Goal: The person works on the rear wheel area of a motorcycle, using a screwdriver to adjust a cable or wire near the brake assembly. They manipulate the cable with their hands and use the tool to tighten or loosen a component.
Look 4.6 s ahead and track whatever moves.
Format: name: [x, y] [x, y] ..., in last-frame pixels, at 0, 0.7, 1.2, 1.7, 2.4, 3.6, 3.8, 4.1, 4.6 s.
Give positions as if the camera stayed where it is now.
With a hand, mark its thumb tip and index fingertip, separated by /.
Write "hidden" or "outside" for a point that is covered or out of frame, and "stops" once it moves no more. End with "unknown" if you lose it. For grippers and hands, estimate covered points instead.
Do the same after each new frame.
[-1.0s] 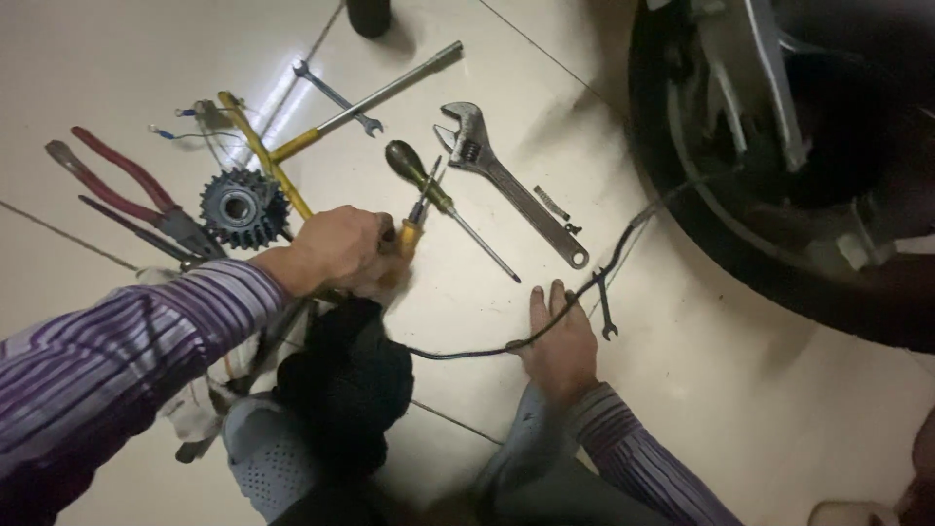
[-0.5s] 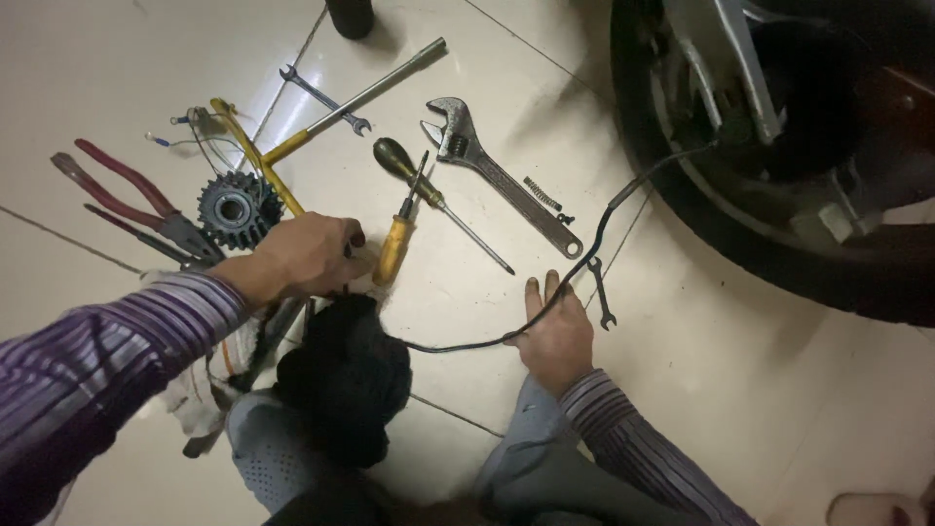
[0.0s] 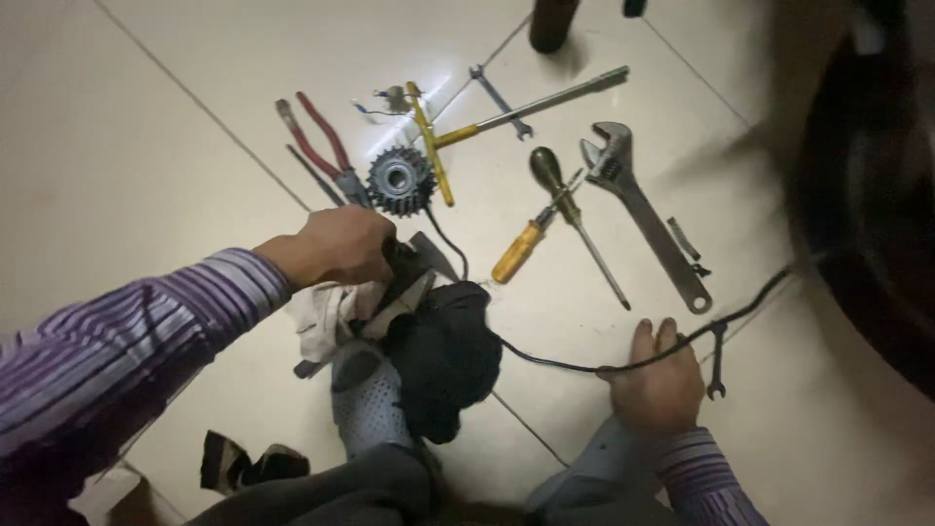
black cable with wire connectors: [544, 362] [544, 362] [544, 362] [544, 362] [544, 362] [535, 313] [505, 247] [530, 220] [556, 291]
left hand: [390, 272]/[378, 253] [451, 367]/[458, 314] [473, 337]/[469, 303] [577, 256]/[555, 189] [394, 197]/[378, 188] [391, 134]/[373, 127] [304, 52]/[273, 39] [163, 12]/[123, 14] [407, 218]/[389, 197]
right hand: [597, 370]/[645, 321] [608, 361]/[645, 324] [605, 364]/[651, 319] [603, 368]/[648, 324] [628, 372]/[652, 338] [524, 421]/[519, 375] [502, 383]/[502, 347] [519, 335]/[524, 303] [564, 348]/[571, 329]

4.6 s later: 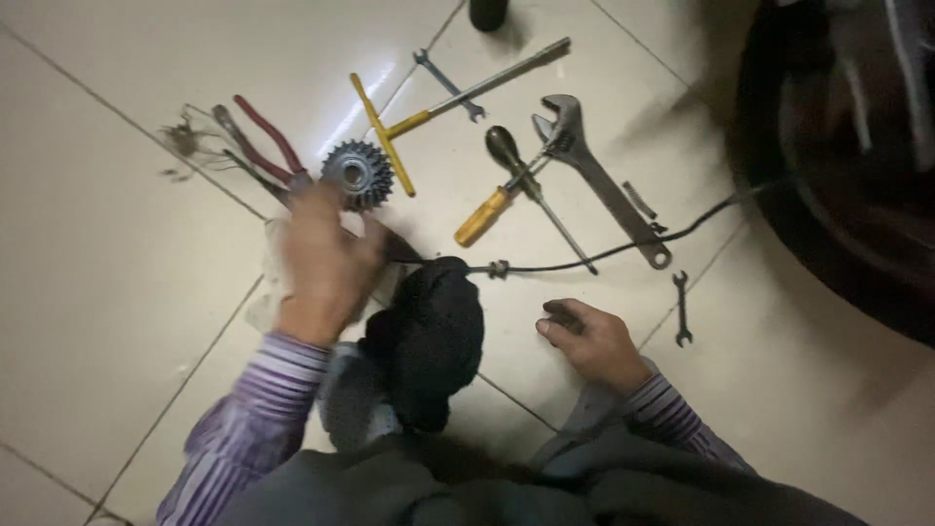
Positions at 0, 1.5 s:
black cable with wire connectors: [526, 270] [657, 210]
left hand: [368, 217]/[346, 198] [724, 240]/[706, 212]

